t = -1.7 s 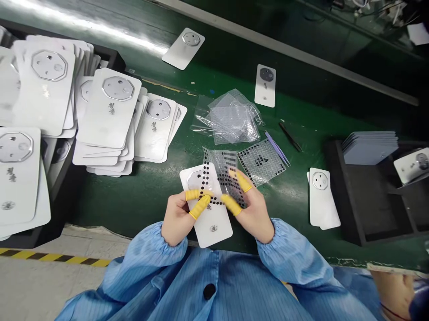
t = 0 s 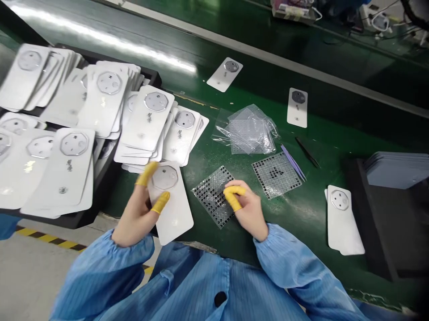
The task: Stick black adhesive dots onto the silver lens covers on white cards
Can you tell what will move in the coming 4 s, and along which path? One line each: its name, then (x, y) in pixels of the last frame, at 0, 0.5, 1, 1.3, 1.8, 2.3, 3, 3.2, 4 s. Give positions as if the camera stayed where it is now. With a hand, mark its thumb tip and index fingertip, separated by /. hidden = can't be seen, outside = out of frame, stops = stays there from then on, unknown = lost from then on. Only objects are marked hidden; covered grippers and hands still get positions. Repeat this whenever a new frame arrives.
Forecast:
clear sheet of black adhesive dots: (216, 196) (206, 184) (206, 184) (206, 184) (216, 193) (239, 201) (238, 193) (232, 195) (232, 174)
white card with silver lens cover: (170, 202) (225, 218) (227, 219) (224, 220) (179, 204) (219, 220) (218, 216) (202, 202) (232, 221)
left hand: (177, 194)/(161, 165) (229, 220)/(223, 195) (230, 220)/(227, 193) (229, 217)/(225, 196) (178, 194)/(174, 178) (231, 211)/(229, 211) (224, 212)/(228, 211) (205, 203)/(202, 181) (232, 228)/(234, 194)
right hand: (229, 192)/(226, 193) (236, 218)/(223, 208) (235, 225)/(229, 204) (233, 224)/(223, 204) (229, 210)/(224, 197) (252, 219)/(248, 204) (235, 204)/(229, 199) (239, 198)/(234, 194) (239, 229)/(229, 208)

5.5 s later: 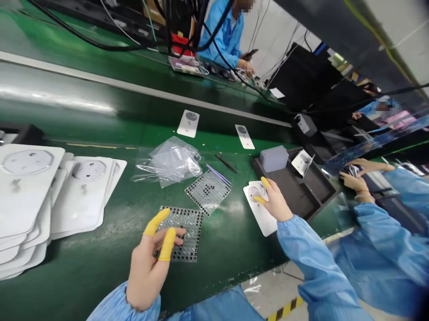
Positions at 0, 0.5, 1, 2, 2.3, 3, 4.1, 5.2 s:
clear sheet of black adhesive dots: (181, 235) (180, 238) (180, 254) (172, 232) (173, 224) (175, 240) (185, 221) (179, 226)
white card with silver lens cover: (245, 136) (227, 146) (200, 161) (166, 252) (169, 251) (145, 272) (172, 252) (168, 260)
left hand: (170, 235)/(169, 220) (173, 224)/(175, 214) (169, 233)/(151, 201) (167, 251)/(170, 245) (165, 255)/(171, 243) (139, 278)/(131, 253) (169, 262)/(153, 240) (165, 259)/(173, 246)

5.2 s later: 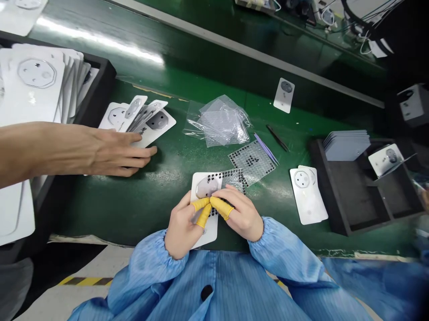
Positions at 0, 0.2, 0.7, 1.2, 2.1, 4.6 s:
clear sheet of black adhesive dots: (225, 185) (227, 187) (220, 194) (235, 183) stops
white card with silver lens cover: (205, 210) (205, 211) (182, 205) (208, 206) (224, 212) hidden
left hand: (207, 210)/(214, 201) (205, 209)/(214, 207) (186, 205)/(175, 185) (211, 215)/(207, 194) (221, 212)/(214, 190) (168, 169)/(148, 134)
right hand: (223, 207)/(211, 204) (217, 207)/(210, 200) (222, 195)/(217, 190) (211, 212)/(204, 194) (220, 195)/(232, 165) unknown

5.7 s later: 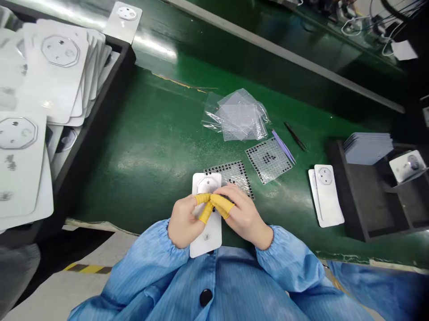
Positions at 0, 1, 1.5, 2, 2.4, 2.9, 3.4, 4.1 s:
white card with silver lens cover: (206, 216) (204, 215) (202, 214) (204, 211) (188, 209) (206, 215) (178, 207) (207, 216)
right hand: (221, 206)/(210, 199) (226, 194)/(222, 191) (211, 217)/(203, 202) (218, 210)/(208, 192) (233, 196)/(227, 187) (223, 204)/(214, 198) (231, 190)/(227, 187) (215, 217)/(201, 199)

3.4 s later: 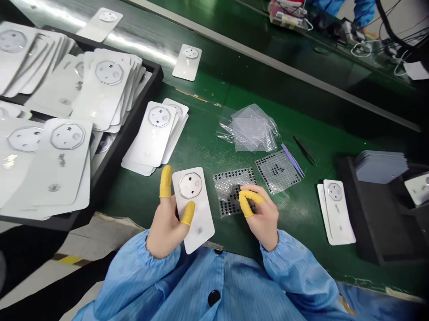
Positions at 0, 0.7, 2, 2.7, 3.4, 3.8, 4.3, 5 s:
clear sheet of black adhesive dots: (235, 191) (240, 188) (240, 188) (232, 185) (235, 183) (236, 183) (239, 190) (227, 182)
white card with silver lens cover: (194, 209) (221, 220) (339, 210) stops
white card with silver lens cover: (187, 62) (187, 62) (187, 62) (187, 62) (187, 62) (187, 62) (187, 62) (292, 122)
right hand: (241, 198)/(238, 194) (226, 222)/(216, 203) (342, 199)/(351, 184) (242, 210)/(239, 197) (237, 209)/(229, 200) (231, 203)/(225, 196) (239, 205)/(237, 200) (274, 188)/(278, 180)

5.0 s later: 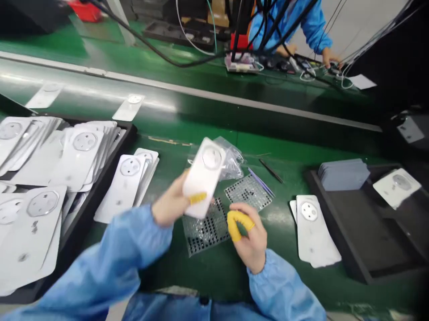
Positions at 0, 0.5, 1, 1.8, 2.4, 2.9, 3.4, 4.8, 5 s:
clear sheet of black adhesive dots: (205, 227) (205, 227) (205, 227) (200, 225) (196, 236) (204, 236) (197, 243) (169, 245) (169, 245)
white card with silver lens cover: (204, 177) (207, 238) (206, 239) (170, 223) (180, 238) (187, 240) (178, 241) (187, 258) (192, 254)
left hand: (209, 184)/(205, 173) (213, 247)/(208, 221) (210, 254)/(210, 227) (176, 233)/(154, 204) (188, 233)/(190, 229) (192, 237)/(196, 227) (181, 237)/(185, 228) (199, 255)/(197, 223) (204, 253)/(202, 226)
right hand: (229, 222)/(226, 216) (216, 235)/(211, 230) (213, 242)/(207, 231) (200, 247)/(200, 219) (203, 242)/(194, 233) (199, 232)/(191, 228) (202, 223)/(199, 224) (205, 247)/(191, 230) (206, 248)/(194, 231)

